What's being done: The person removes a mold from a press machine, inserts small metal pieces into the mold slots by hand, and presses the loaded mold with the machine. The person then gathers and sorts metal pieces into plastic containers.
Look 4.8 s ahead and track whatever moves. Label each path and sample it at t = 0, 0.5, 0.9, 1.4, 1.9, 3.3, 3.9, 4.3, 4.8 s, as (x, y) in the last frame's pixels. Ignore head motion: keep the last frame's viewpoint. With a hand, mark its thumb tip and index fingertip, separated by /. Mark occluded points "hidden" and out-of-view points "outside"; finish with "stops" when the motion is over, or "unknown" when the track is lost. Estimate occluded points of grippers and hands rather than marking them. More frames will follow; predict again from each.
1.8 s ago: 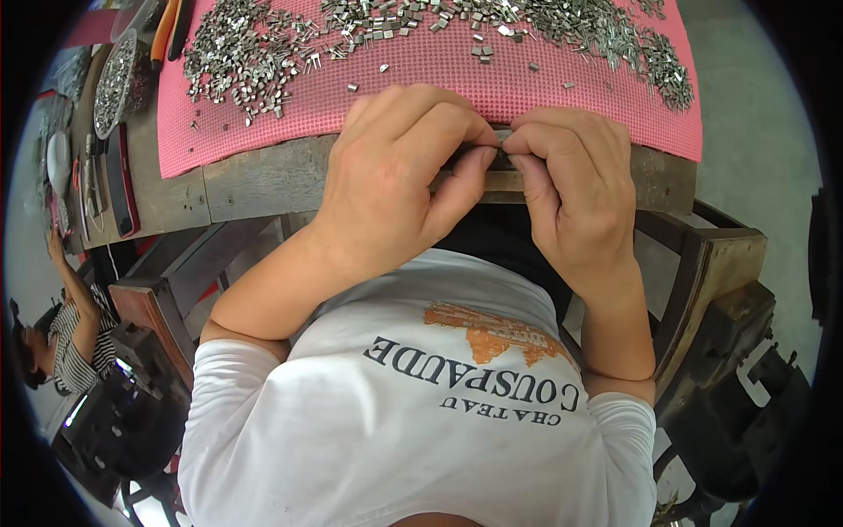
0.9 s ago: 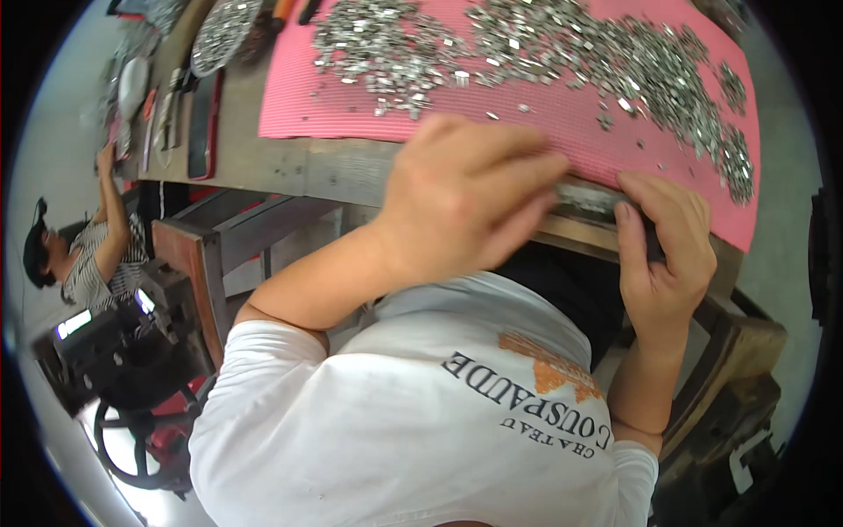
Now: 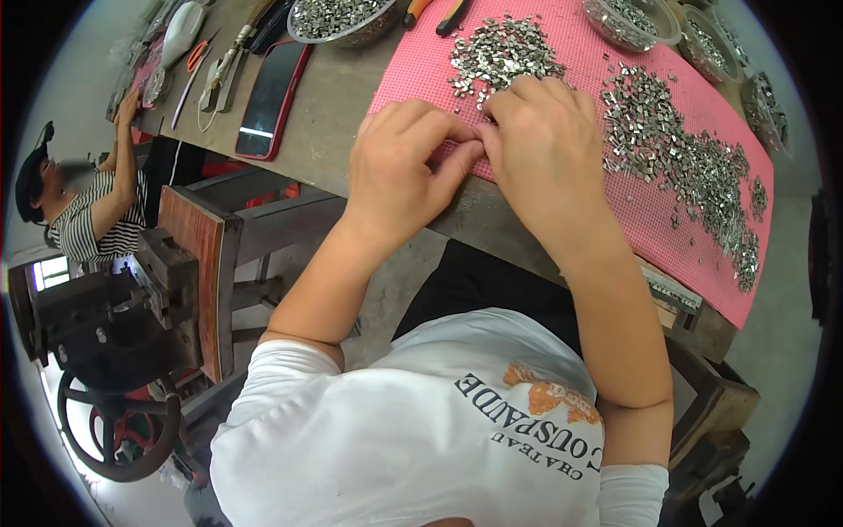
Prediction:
left hand: (470, 149)/(458, 139) (461, 160)/(458, 153) (567, 202)/(574, 196) (634, 281)/(645, 279) (638, 285)/(650, 282) (589, 219)/(604, 212) (594, 214)/(602, 208) (632, 250)/(639, 245) (638, 283)/(653, 281)
right hand: (490, 124)/(495, 119) (594, 148)/(597, 135) (682, 293)/(692, 283) (663, 295)/(692, 286) (660, 296)/(680, 281) (715, 263)/(715, 256) (711, 263)/(712, 255) (690, 299)/(696, 292) (664, 303)/(678, 299)

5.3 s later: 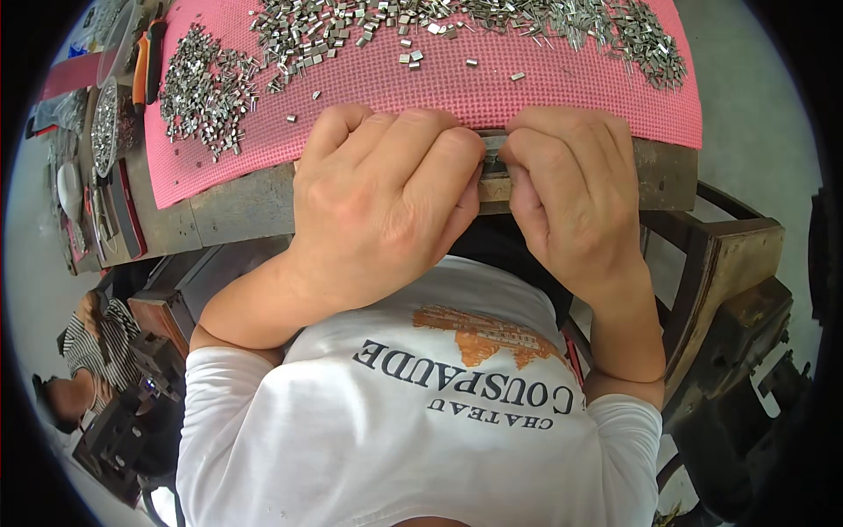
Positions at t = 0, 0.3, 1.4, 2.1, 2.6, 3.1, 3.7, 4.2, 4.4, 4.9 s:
slotted steel mold: (491, 157) (491, 157) (491, 157) (491, 157) (491, 157) (491, 157) (491, 157) (496, 150) (488, 147) (542, 231)
left hand: (444, 164)/(461, 150) (438, 164)/(461, 148) (548, 69)/(562, 60) (449, 89)/(454, 74) (458, 135)/(466, 124) (462, 150)/(469, 132) (463, 155)/(471, 134) (448, 180)/(484, 147) (440, 183)/(473, 137) (484, 229)/(563, 135)
right hand: (515, 171)/(510, 147) (527, 176)/(511, 151) (635, 78)/(635, 67) (544, 154)/(550, 145) (530, 155)/(536, 146) (522, 158)/(526, 147) (516, 160)/(521, 146) (534, 174)/(528, 139) (526, 183)/(525, 118) (639, 252)/(607, 198)

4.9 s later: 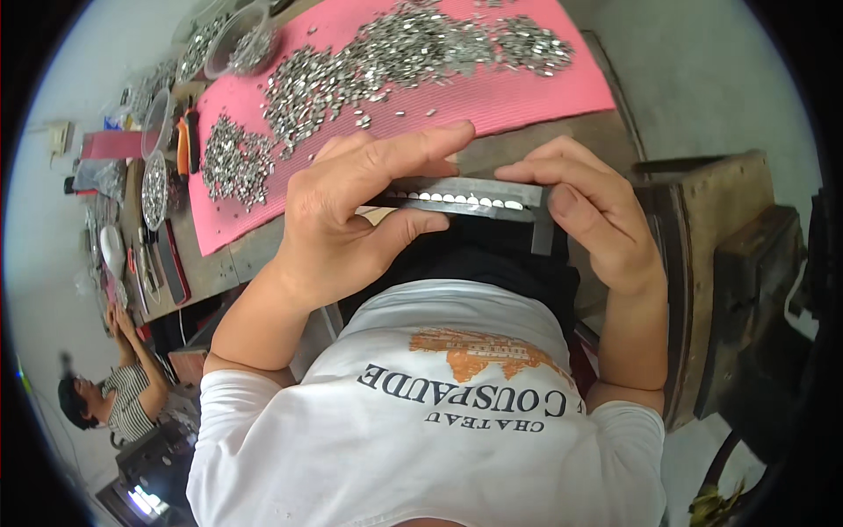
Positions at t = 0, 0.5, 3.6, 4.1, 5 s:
slotted steel mold: (458, 200) (659, 351) hidden hidden (707, 241)
left hand: (432, 220)/(446, 128) (644, 334)/(703, 326) unknown
right hand: (552, 195)/(515, 166) (662, 391)/(629, 313) unknown

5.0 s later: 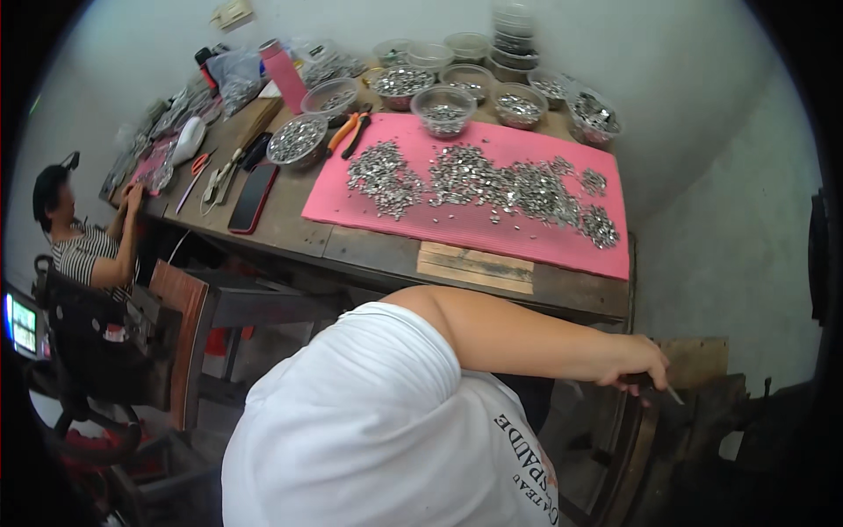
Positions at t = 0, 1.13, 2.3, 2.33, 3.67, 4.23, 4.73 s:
slotted steel mold: (655, 385) (558, 285) (489, 254) (489, 255) (500, 249) stops
linked metal watch band strip: hidden hidden hidden hidden (511, 259) (618, 116) hidden
left hand: (658, 391)/(666, 369) (521, 292)/(544, 262) (447, 257)/(457, 227) (456, 260)/(469, 226) (457, 264)/(469, 237) (416, 284)/(420, 251) (415, 284)/(419, 259)
right hand: (668, 442)/(708, 432) (604, 282)/(593, 276) (534, 271)/(538, 257) (528, 273)/(532, 257) (522, 265)/(530, 259) (632, 112)/(637, 116) (623, 162)/(628, 162)

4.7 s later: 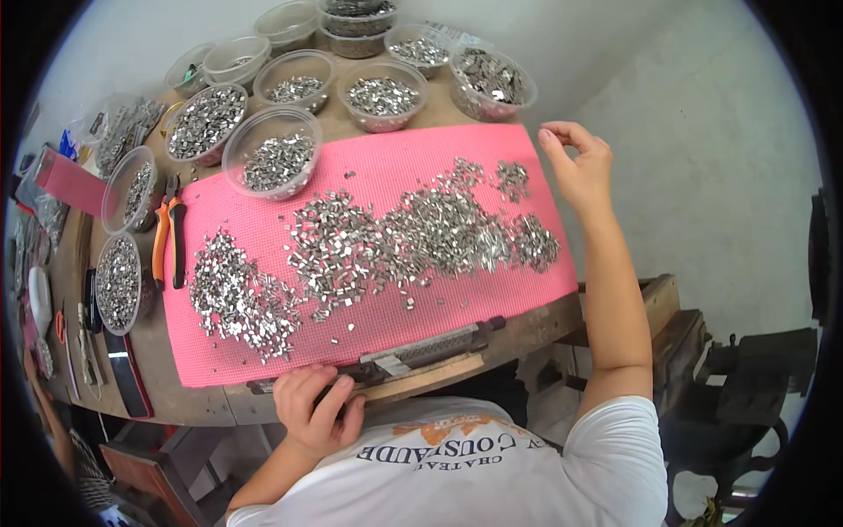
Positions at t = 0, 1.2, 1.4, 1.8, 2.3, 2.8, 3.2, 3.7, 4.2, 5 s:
left hand: (357, 395)/(349, 381) (407, 173)/(393, 163) (398, 169)/(386, 163) (413, 169)/(399, 160) (411, 321)/(416, 314) (413, 313)/(410, 306) (414, 316)/(415, 305) (418, 328)/(421, 320) (434, 338)/(445, 329) (399, 288)/(397, 277)
right hand: (541, 135)/(544, 130) (476, 164)/(471, 160) (477, 161)/(476, 153) (512, 142)/(510, 138) (513, 276)/(513, 272) (498, 315)/(501, 310) (472, 327)/(475, 322) (465, 331)/(466, 324) (472, 329)/(473, 323) (474, 326)/(474, 320)

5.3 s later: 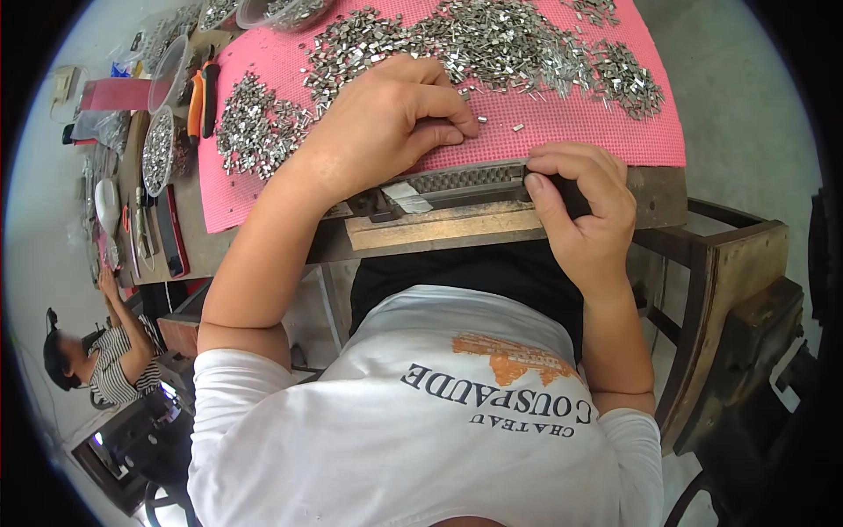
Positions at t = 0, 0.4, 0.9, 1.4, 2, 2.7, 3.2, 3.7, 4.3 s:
left hand: (451, 134)/(462, 123) (441, 132)/(441, 120) (489, 185)/(492, 175) (478, 153)/(488, 135) (412, 13)/(455, 5) (391, 3)/outside (359, 19)/(369, 0) (433, 24)/(434, 6) (271, 45)/(248, 37)
right hand: (532, 180)/(537, 169) (524, 180)/(533, 171) (524, 181)/(533, 171) (541, 183)/(546, 168) (544, 145)/(543, 126) (489, 2)/outside (495, 3)/outside (514, 29)/(518, 24) (644, 127)/(644, 119)

